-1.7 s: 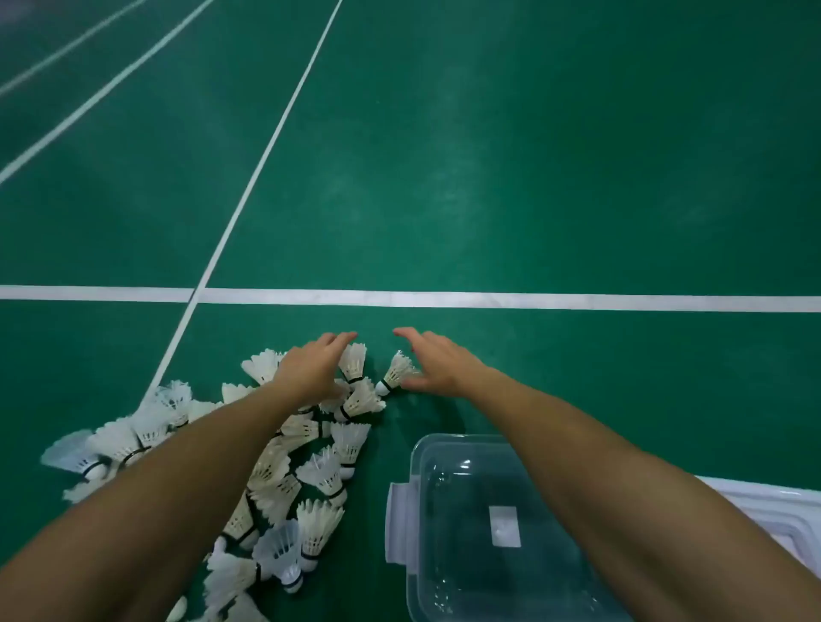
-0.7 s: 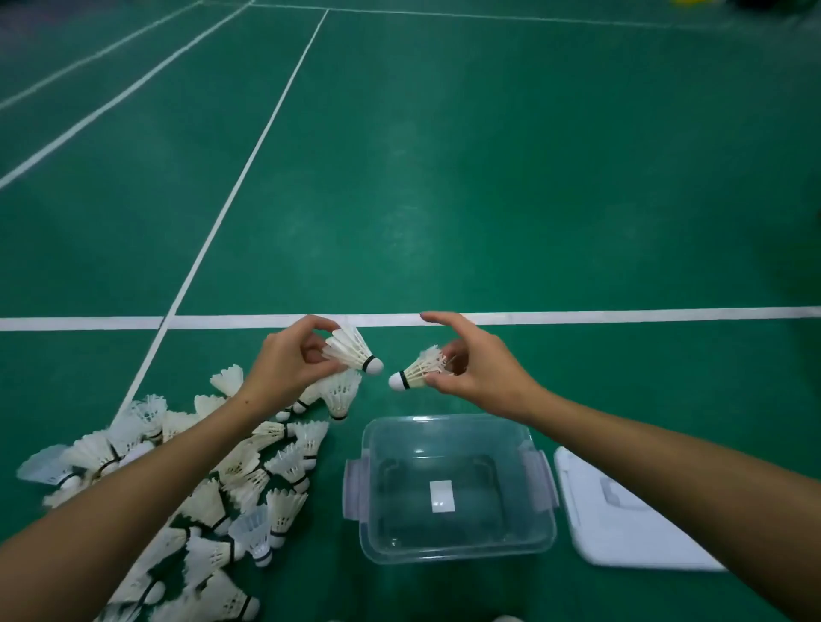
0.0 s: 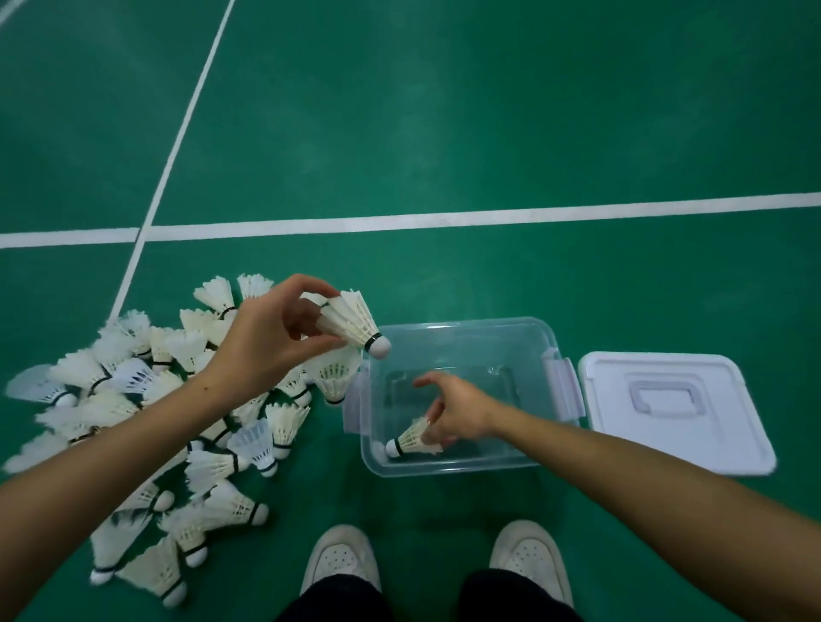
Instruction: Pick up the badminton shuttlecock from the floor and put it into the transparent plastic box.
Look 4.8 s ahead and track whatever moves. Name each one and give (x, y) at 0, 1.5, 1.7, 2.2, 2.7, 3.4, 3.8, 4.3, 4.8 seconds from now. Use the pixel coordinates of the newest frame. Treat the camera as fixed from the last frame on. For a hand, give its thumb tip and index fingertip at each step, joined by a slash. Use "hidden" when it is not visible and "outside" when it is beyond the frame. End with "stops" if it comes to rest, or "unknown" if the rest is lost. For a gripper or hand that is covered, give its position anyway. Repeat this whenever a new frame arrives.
white feather shuttlecock: (353, 322) (455, 424) (446, 434) stops
white feather shuttlecock: (335, 372) (369, 370) (372, 373) (425, 387) (450, 398) (481, 424) (459, 433) (469, 435) (469, 435)
left hand: (341, 346)/(336, 299) (379, 344)/(386, 312) (381, 346)/(388, 318) (430, 359)/(432, 337) (453, 363)/(455, 350) (443, 446)/(444, 391) (444, 452)/(446, 404) (432, 380)/(419, 335) (274, 356)/(257, 313)
right hand: (432, 441)/(416, 381) (459, 429)/(449, 383) (451, 441)/(439, 392) (461, 430)/(457, 370) (460, 407)/(455, 354) (499, 423)/(478, 367) (473, 451)/(463, 387) (479, 399)/(481, 347) (346, 317)/(343, 262)

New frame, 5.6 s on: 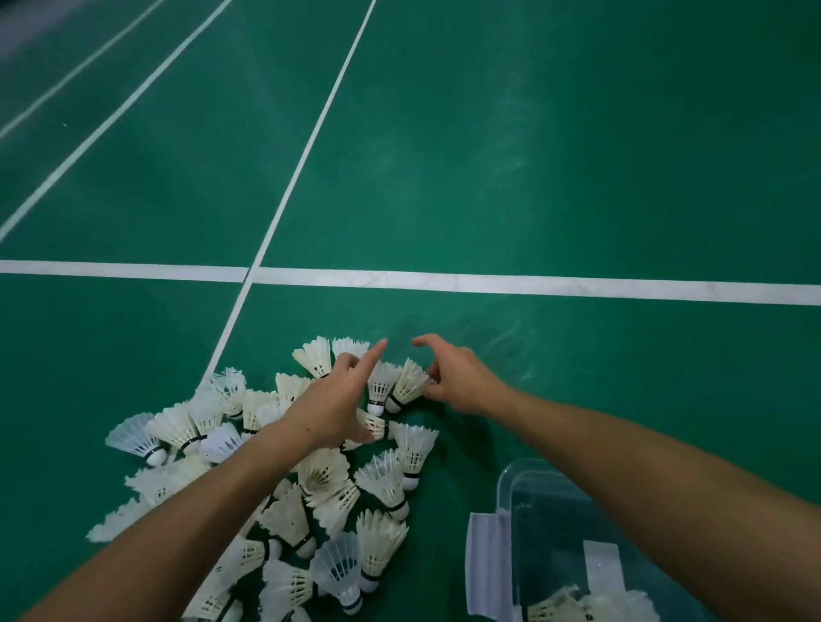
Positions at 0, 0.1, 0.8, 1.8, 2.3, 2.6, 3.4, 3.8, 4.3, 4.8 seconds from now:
cream feather shuttlecock: (408, 383) (408, 383) (455, 375) (661, 587) (540, 547) (547, 542) stops
frayed white feather shuttlecock: (381, 385) (381, 385) (385, 370) (571, 468) (559, 476) (573, 461) (647, 527) (647, 553) (576, 547) (579, 544)
cream feather shuttlecock: (368, 427) (368, 427) (393, 405) (608, 551) (594, 564) (605, 556) (640, 582) (570, 538) (583, 569) (698, 549)
left hand: (374, 443)/(385, 340) (378, 435)/(384, 346) (401, 416)/(389, 389) (617, 571)/(572, 524) (600, 587)/(573, 529) (621, 578)/(597, 512) (655, 612)/(677, 513) (578, 568)/(569, 458) (592, 600)/(591, 524) (700, 551)/(677, 524)
right hand: (423, 391)/(415, 339) (422, 390)/(415, 340) (475, 383)/(461, 330) outside/(687, 511) (568, 580)/(553, 495) (652, 568)/(657, 485) (693, 579)/(687, 501) (683, 586)/(679, 496) (591, 593)/(587, 502) (685, 587)/(661, 545)

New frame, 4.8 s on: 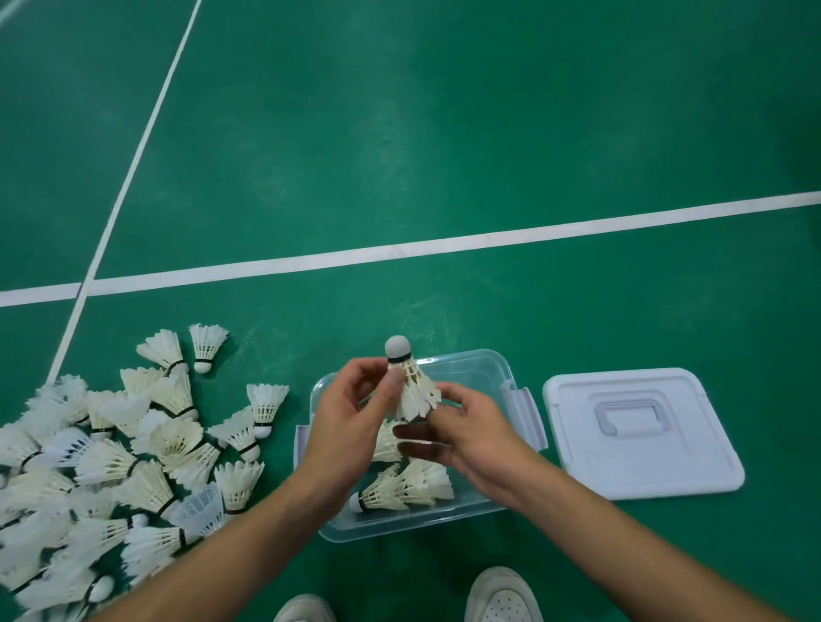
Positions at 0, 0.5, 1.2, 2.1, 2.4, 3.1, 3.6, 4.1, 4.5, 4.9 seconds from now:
cream feather shuttlecock: (410, 381) (434, 404) (409, 428) stops
white feather shuttlecock: (266, 407) (266, 407) (266, 407) (266, 407) (266, 407) (268, 398) (271, 392) (274, 352) (376, 320) (448, 397)
white feather shuttlecock: (237, 433) (237, 433) (237, 433) (237, 433) (237, 433) (237, 433) (260, 437) (264, 424) (254, 360) (367, 402)
cream feather shuttlecock: (195, 464) (195, 464) (195, 464) (195, 464) (195, 464) (208, 454) (200, 473) (205, 490) (174, 464) (292, 482)
left hand: (397, 375)/(400, 371) (388, 430)/(371, 384) (379, 447)/(381, 393) (202, 427)/(178, 382) (189, 433)/(178, 392) (231, 408)/(238, 389) (264, 422)/(260, 417) (273, 423)/(262, 428) (253, 364)/(253, 367) (376, 400)/(367, 378)
right hand: (414, 411)/(409, 395) (447, 409)/(452, 381) (415, 443)/(416, 397) (235, 363)/(231, 326) (249, 390)/(244, 351) (274, 386)/(256, 361) (271, 386)/(258, 363) (283, 346)/(270, 318) (395, 324)/(390, 280) (458, 403)/(457, 358)

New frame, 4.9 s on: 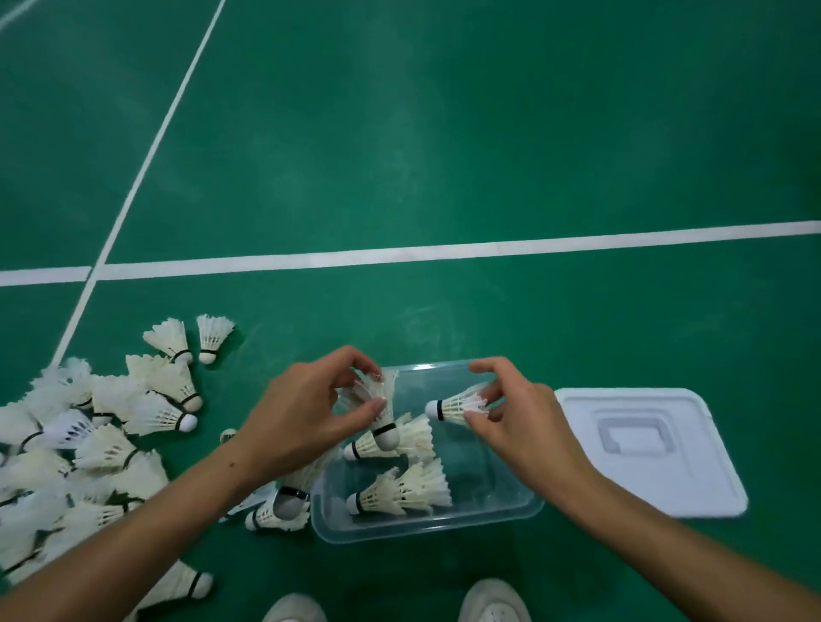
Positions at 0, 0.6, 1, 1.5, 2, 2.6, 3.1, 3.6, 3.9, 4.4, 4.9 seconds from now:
white feather shuttlecock: (458, 407) (449, 423) (429, 433) (431, 433) (432, 432) (432, 432) hidden hidden hidden hidden hidden
white feather shuttlecock: (378, 408) (390, 429) (399, 428) (428, 434) (474, 416) (471, 410) (438, 422) stops
cream feather shuttlecock: (298, 485) (315, 504) (320, 504) (358, 469) (381, 492) (381, 494) (382, 492) (369, 490) (403, 475) (478, 435) (469, 466)
left hand: (386, 406)/(379, 383) (399, 423)/(393, 399) (401, 417)/(396, 422) (442, 413)/(435, 413) (445, 448)/(440, 397) (440, 445)/(432, 408) (440, 432)/(434, 392) (452, 442)/(435, 384) (482, 427)/(460, 378) (439, 477)/(427, 445) (434, 493)/(433, 455)
right hand: (468, 413)/(469, 368) (465, 429)/(457, 380) (442, 444)/(437, 399) (441, 434)/(440, 386) (485, 424)/(487, 373) (482, 419)/(486, 371) (445, 432)/(443, 383) (452, 427)/(444, 378) (433, 465)/(430, 412) (494, 448)/(506, 449) (483, 463)/(478, 415)

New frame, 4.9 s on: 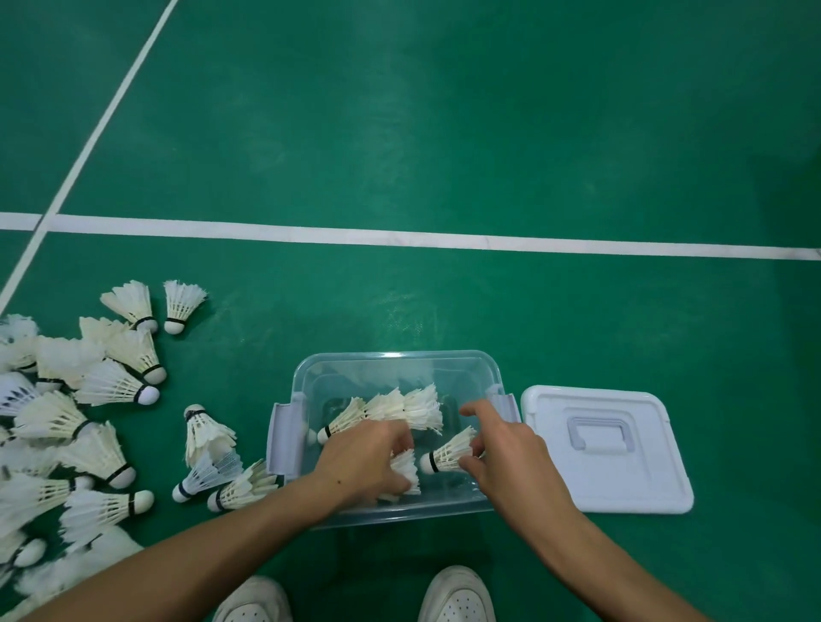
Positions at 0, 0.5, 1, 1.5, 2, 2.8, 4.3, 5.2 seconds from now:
cream feather shuttlecock: (449, 454) (410, 465) (416, 463) (417, 467) (417, 467) hidden hidden hidden
white feather shuttlecock: (181, 304) (181, 304) (181, 304) (181, 304) (181, 304) (177, 305) (353, 436) (345, 450)
cream feather shuttlecock: (101, 333) (101, 333) (101, 333) (101, 333) hidden hidden (297, 318) (353, 374)
cream feather shuttlecock: (139, 354) (139, 354) (139, 354) (139, 354) (139, 354) hidden (277, 400) (291, 449)
left hand: (410, 479)/(411, 442) (408, 479)/(407, 438) (416, 472)/(411, 421) (308, 361)/(295, 330) (71, 362)/(51, 325) (156, 302)/(99, 254) (298, 345)/(286, 341) (354, 401)/(336, 389)
right hand: (462, 452)/(461, 404) (418, 472)/(421, 428) (427, 461)/(429, 415) (371, 388)/(386, 342) (175, 345)/(191, 291) (186, 301)/(175, 269) (361, 444)/(356, 394) (384, 400)/(392, 346)

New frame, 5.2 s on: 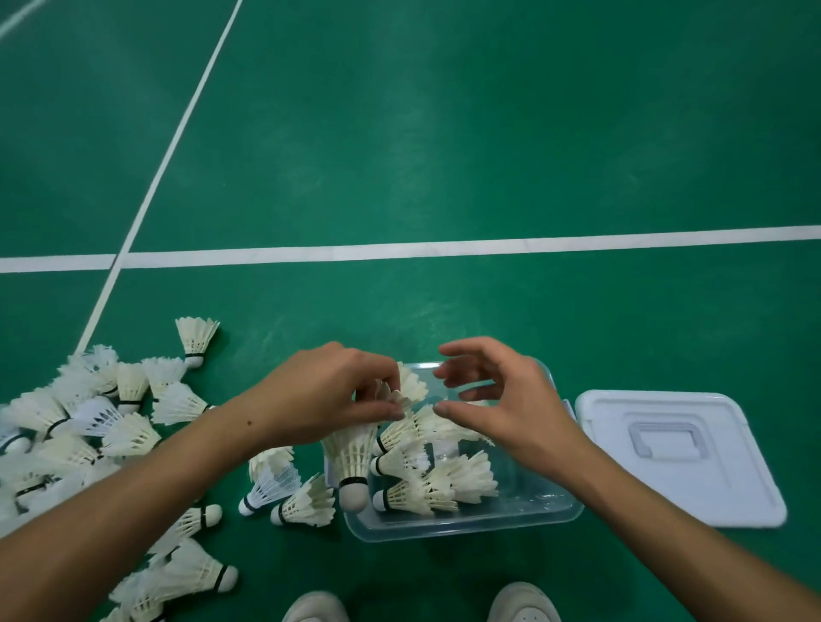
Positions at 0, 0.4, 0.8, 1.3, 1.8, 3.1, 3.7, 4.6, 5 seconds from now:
cream feather shuttlecock: (404, 386) (436, 403) (440, 444) (427, 452) hidden hidden hidden hidden hidden
cream feather shuttlecock: (350, 462) (374, 458) (339, 452) (360, 454) (434, 423) (446, 445) hidden hidden hidden
white feather shuttlecock: (269, 462) (269, 462) (269, 462) (269, 462) (269, 462) (269, 462) (269, 462) (266, 447) (268, 445)
white feather shuttlecock: (187, 525) (187, 525) (187, 525) (187, 525) (187, 525) (187, 525) (187, 525) (222, 496) (249, 491)
left hand: (408, 412)/(389, 401) (423, 409)/(430, 377) (374, 398)/(381, 376) (386, 418)/(384, 407) (457, 385)/(456, 382) (450, 455)/(446, 412) (243, 409)/(232, 372) (213, 495)/(217, 456) (251, 467)/(267, 423)
right hand: (437, 411)/(442, 356) (452, 419)/(454, 385) (450, 453)/(449, 419) (422, 469)/(432, 432) (447, 431)/(448, 396) (454, 455)/(462, 400) (294, 406)/(300, 365) (262, 481)/(268, 430) (262, 458)/(264, 425)

